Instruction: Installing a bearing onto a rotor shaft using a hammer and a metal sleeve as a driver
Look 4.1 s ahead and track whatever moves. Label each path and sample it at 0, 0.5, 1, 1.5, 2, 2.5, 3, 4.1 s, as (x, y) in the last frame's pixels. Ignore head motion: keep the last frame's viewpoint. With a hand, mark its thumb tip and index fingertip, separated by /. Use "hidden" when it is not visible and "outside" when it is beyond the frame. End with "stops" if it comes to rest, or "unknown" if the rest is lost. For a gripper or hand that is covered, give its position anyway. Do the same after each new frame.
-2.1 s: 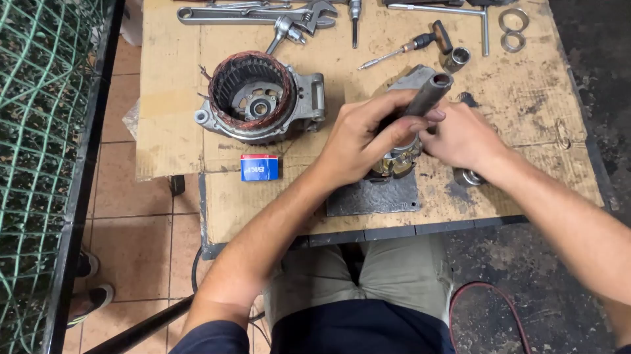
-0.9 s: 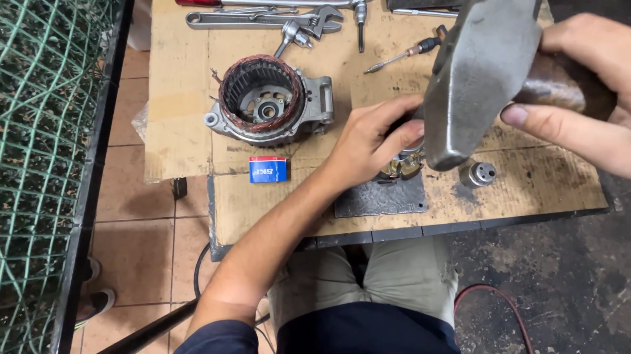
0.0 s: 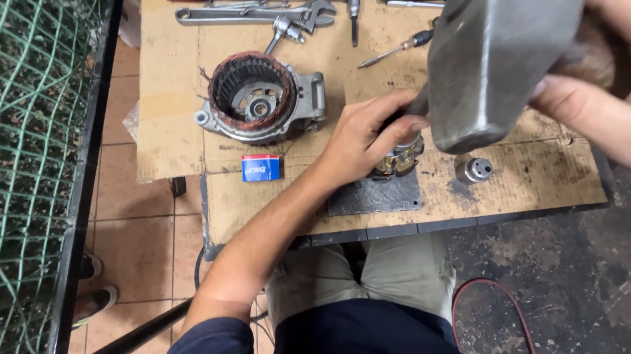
steel hammer with wooden handle: (513, 61) (488, 68) (498, 64) (494, 62) (513, 53) (508, 79) (482, 113) (502, 133)
long metal sleeve: (420, 104) (416, 105) (412, 105) (409, 106) (419, 101) (409, 94) (395, 87) (368, 83)
ball bearing with red seal: (405, 142) (405, 143) (404, 145) (401, 143) (407, 138) (408, 136) (406, 128) (426, 114)
left hand: (415, 123)/(426, 98) (409, 117)/(424, 92) (409, 119)/(423, 95) (407, 117)/(420, 95) (408, 118)/(422, 96) (407, 118)/(423, 94) (399, 112)/(415, 92) (369, 102)/(391, 79)
right hand: (505, 90)/(516, 19) (504, 105)/(507, 29) (496, 115)/(497, 54) (510, 101)/(518, 14) (513, 80)/(504, 38) (506, 112)/(523, 78) (473, 134)/(497, 109) (439, 129)/(448, 100)

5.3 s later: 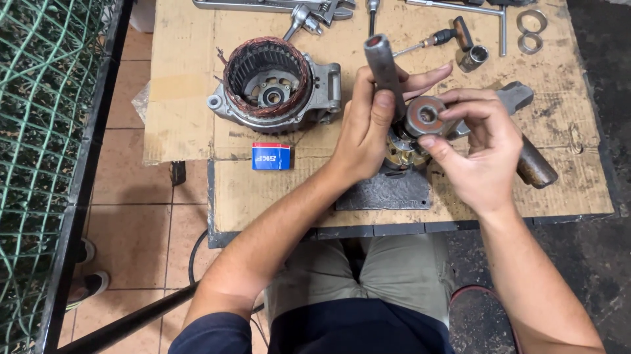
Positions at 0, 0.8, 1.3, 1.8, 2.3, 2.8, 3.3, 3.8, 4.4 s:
long metal sleeve: (385, 74) (410, 87) (458, 87) (449, 91) (451, 89) (449, 90) (448, 91) (450, 88) (448, 86)
ball bearing with red seal: (427, 117) (423, 120) (421, 122) (420, 123) (418, 119) (420, 122) (420, 123) (427, 130) (425, 128)
left hand: (388, 95)/(403, 87) (405, 106)/(420, 80) (450, 151)/(432, 73) (448, 148)/(432, 76) (449, 148)/(435, 74) (450, 150)/(432, 75) (447, 140)/(434, 73) (435, 120)/(431, 79) (430, 118)/(435, 89)
right hand: (421, 136)/(448, 115) (402, 106)/(413, 66) (457, 86)/(460, 65) (442, 96)/(447, 72) (446, 89)/(449, 70) (438, 92)/(443, 71) (438, 94)/(441, 79) (439, 93)/(439, 73) (457, 105)/(465, 54)

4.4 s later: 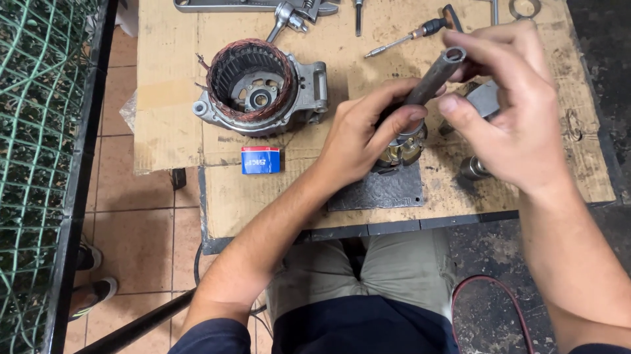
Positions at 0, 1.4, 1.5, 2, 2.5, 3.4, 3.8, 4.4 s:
steel hammer with wooden handle: (483, 101) (483, 101) (483, 101) (489, 106) (490, 105) (506, 41) (508, 33) (537, 39)
long metal sleeve: (432, 82) (425, 81) (428, 80) (431, 83) (428, 87) (416, 96) (418, 86) (422, 84)
right hand: (441, 102)/(448, 47) (400, 144)/(454, 75) (401, 144)/(455, 75) (484, 126)/(511, 92) (496, 134)/(508, 130) (505, 86)/(510, 16) (518, 58)/outside (529, 73)/(555, 28)

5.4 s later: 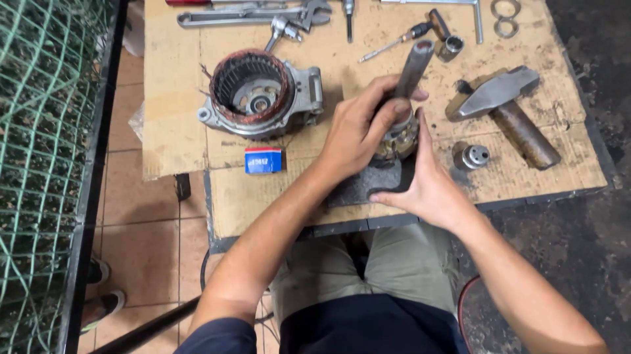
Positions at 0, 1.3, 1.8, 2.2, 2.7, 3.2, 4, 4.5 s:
steel hammer with wooden handle: (505, 106) (505, 106) (505, 106) (505, 106) (504, 101) (502, 96) (512, 59) (488, 86)
long metal sleeve: (411, 74) (421, 103) (422, 114) (419, 101) (423, 104) (426, 113) (420, 120) (408, 128)
ball bearing with red seal: (401, 121) (410, 151) (409, 157) (407, 150) (406, 155) (407, 160) stops
alternator rotor: (397, 141) (402, 172) (401, 176) (400, 171) (401, 177) (398, 188) stops
dark square metal plate: (367, 185) (382, 197) (385, 199) (387, 197) (385, 204) stops
left hand: (402, 98)/(415, 84) (412, 136)/(428, 110) (408, 141)/(422, 116) (410, 135)/(423, 113) (410, 139)/(425, 116) (407, 145)/(425, 121) (401, 148)/(420, 122) (401, 145)/(416, 117)
right hand: (368, 197)/(425, 103) (368, 196)/(409, 130) (377, 202)/(408, 132) (386, 200)/(413, 128) (498, 136)/(529, 93) (496, 113)/(522, 111) (534, 80)/(505, 54) (512, 108)/(510, 47)

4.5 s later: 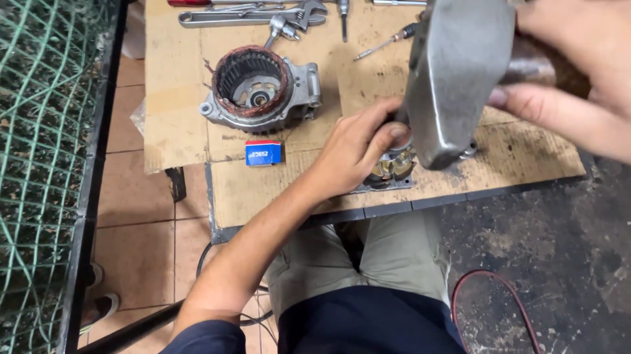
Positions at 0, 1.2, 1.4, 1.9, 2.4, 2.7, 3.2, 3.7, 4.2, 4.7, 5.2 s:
steel hammer with wooden handle: (475, 73) (471, 74) (507, 56) (485, 69) (466, 80) (534, 56) (502, 99) (505, 114) stops
long metal sleeve: (403, 113) (403, 115) (412, 102) (404, 108) (409, 103) (412, 99) (409, 98) (434, 82) (437, 127) (424, 134) (428, 131)
alternator rotor: (392, 165) (392, 165) (392, 165) (392, 165) (392, 165) (392, 165) (392, 165) (395, 152) (393, 145) (384, 150) (388, 154)
left hand: (398, 128)/(411, 104) (398, 130)/(415, 107) (398, 133)/(416, 115) (399, 129)/(414, 105) (397, 130)/(413, 105) (398, 133)/(413, 116) (397, 127)/(412, 115) (417, 159)/(398, 97) (413, 170)/(396, 95) (412, 185)/(385, 107) (412, 175)/(382, 113)
right hand: (497, 92)/(493, 37) (495, 93)/(498, 29) (508, 77)/(509, 6) unknown

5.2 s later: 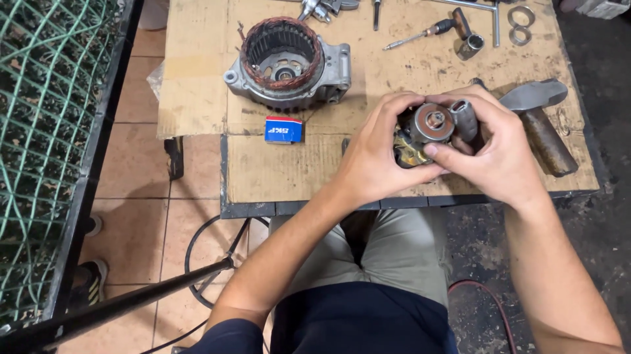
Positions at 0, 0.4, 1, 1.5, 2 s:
long metal sleeve: (465, 121) (486, 113) (476, 82) (466, 88) (468, 89)
left hand: (442, 166)/(421, 99) (447, 172)/(422, 99) (443, 149)/(425, 101) (440, 147)/(429, 103) (472, 120)/(457, 31)
right hand: (425, 147)/(434, 102) (477, 126)/(472, 87) (477, 91)/(471, 65) (461, 98)/(461, 73) (455, 100)/(449, 83)

